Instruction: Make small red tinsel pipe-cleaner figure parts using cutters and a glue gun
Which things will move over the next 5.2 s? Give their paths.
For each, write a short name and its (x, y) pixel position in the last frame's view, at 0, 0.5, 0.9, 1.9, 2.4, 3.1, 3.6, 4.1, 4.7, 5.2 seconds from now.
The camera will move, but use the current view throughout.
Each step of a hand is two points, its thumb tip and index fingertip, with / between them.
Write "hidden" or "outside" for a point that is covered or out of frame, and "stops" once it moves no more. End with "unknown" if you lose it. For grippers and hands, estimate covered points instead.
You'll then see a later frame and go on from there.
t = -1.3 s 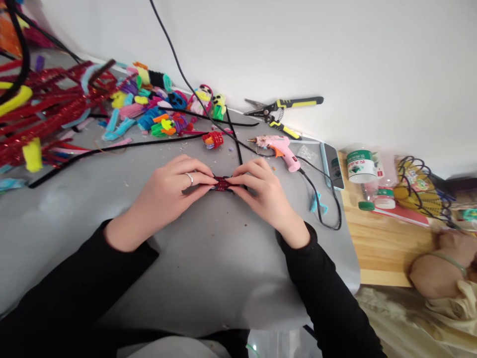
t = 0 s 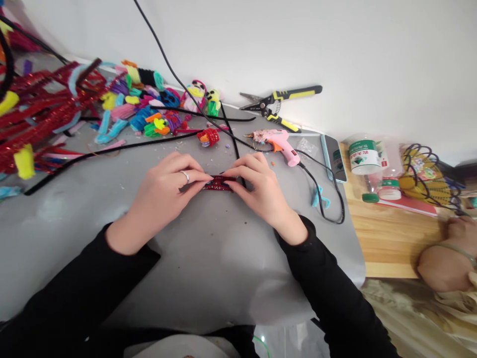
left hand: (207, 176)/(212, 185) (207, 176)/(215, 181) (209, 178)/(213, 186) (208, 178)/(213, 186) (209, 179)/(213, 185) (209, 179)/(212, 187) (210, 179)/(212, 186) (210, 178)/(212, 187) (208, 183)/(214, 173) (209, 181)/(215, 176)

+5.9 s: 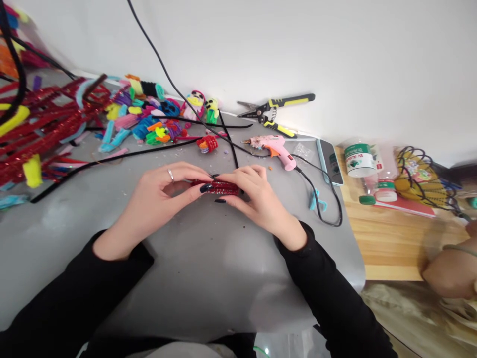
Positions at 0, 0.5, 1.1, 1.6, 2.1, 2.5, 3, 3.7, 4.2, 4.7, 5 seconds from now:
red tinsel pipe-cleaner bundle: (216, 187) (208, 181) (185, 174) (183, 178) (182, 182) (178, 180) (181, 179) (182, 183) (185, 184) (180, 191) (186, 192)
yellow and black cutters: (268, 111) (268, 111) (272, 114) (295, 109) (353, 147) (275, 201) (250, 213) (251, 218) (255, 217) (257, 216) (260, 216)
left hand: (208, 183)/(212, 184) (218, 189)/(220, 176) (207, 179)/(203, 170) (195, 176)/(206, 171) (182, 166)/(198, 174) (178, 164)/(193, 183) (182, 174)/(200, 180) (181, 175)/(196, 191) (191, 178)/(191, 196) (185, 183)/(196, 195) (189, 184)/(199, 200)
right hand: (219, 196)/(214, 181) (220, 191)/(212, 166) (290, 113)/(286, 101) (305, 120)/(303, 131) (348, 187)/(327, 167) (258, 221)/(259, 192) (238, 233)/(244, 208) (242, 237)/(247, 212) (251, 235)/(253, 216) (257, 234)/(253, 206) (260, 234)/(255, 210)

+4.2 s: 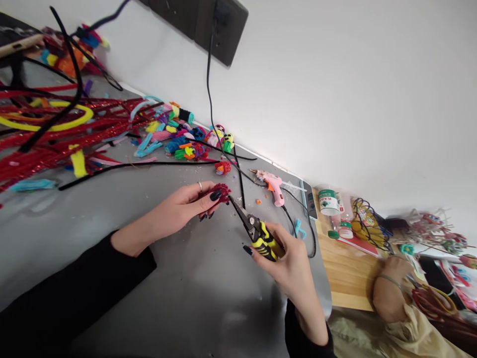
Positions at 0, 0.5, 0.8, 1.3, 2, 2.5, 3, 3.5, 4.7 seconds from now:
red tinsel pipe-cleaner bundle: (215, 198) (214, 202) (214, 204) (214, 207) (214, 208) (214, 212) (214, 212) (214, 209) (216, 214)
yellow and black cutters: (258, 233) (260, 232) (262, 232) (261, 233) (261, 236) (262, 238) (261, 237) (260, 236) (262, 242)
left hand: (226, 195)/(213, 208) (228, 198)/(219, 208) (224, 199)/(217, 212) (226, 202)/(221, 216) (225, 201)/(222, 215) (227, 204)/(216, 220) (227, 204)/(215, 222) (228, 202)/(213, 220) (229, 206)/(215, 223)
right hand: (253, 248)/(255, 232) (258, 247)/(256, 224) (260, 248)/(257, 228) (262, 247)/(261, 232) (264, 252)/(257, 229) (266, 250)/(260, 233) (264, 250)/(259, 230) (259, 251)/(254, 230) (261, 253)/(256, 234)

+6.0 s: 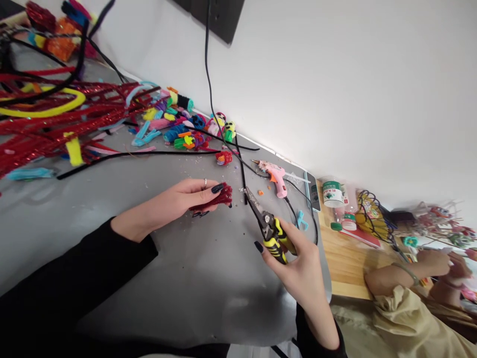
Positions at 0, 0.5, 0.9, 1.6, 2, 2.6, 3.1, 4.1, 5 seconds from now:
red tinsel pipe-cleaner bundle: (214, 199) (218, 201) (219, 205) (219, 203) (222, 202) (221, 206) (223, 195) stops
left hand: (227, 190)/(224, 205) (228, 197)/(231, 201) (233, 204)/(230, 210) (231, 197)/(230, 207) (229, 195)/(224, 199) (231, 199)/(223, 204) (230, 196)/(228, 189) (233, 201)/(225, 198) (232, 199)/(225, 199)
right hand: (267, 244)/(266, 220) (263, 247)/(259, 224) (264, 250)/(258, 228) (264, 247)/(258, 225) (261, 248)/(257, 223) (264, 247)/(258, 227) (267, 244)/(266, 217) (266, 241)/(266, 222) (264, 244)/(263, 220)

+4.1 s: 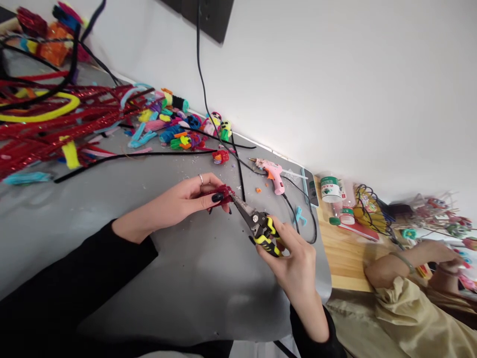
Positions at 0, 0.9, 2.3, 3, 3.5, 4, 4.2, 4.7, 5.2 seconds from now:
left hand: (230, 199)/(223, 197) (229, 197)/(222, 198) (229, 197)/(224, 193) (226, 194)/(222, 182) (228, 196)/(223, 184) (229, 195)/(223, 190) (228, 195)/(223, 190) (229, 197)/(224, 190) (229, 196)/(224, 193)

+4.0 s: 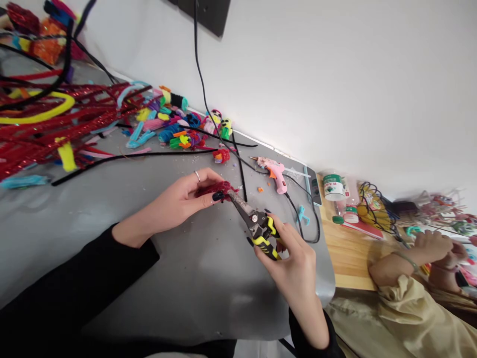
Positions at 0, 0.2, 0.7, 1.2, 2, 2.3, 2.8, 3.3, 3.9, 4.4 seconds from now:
yellow and black cutters: (261, 228) (260, 227) (262, 231) (264, 230) (263, 227) (263, 228) (264, 228) (263, 226) (261, 226) (273, 222)
left hand: (230, 196)/(224, 189) (229, 195)/(224, 189) (231, 197)/(226, 190) (230, 197)/(226, 193) (228, 195)/(224, 189) (228, 197)/(225, 192) (230, 199)/(224, 193) (230, 196)/(226, 188) (231, 198)/(227, 191) (227, 186)/(227, 184)
right hand: (264, 237)/(265, 214) (264, 239)/(265, 214) (264, 242)/(263, 218) (268, 240)/(267, 217) (265, 238)/(266, 212) (266, 237)/(265, 212) (268, 238)/(268, 216) (264, 237)/(268, 210) (265, 234)/(265, 211) (268, 234)/(274, 209)

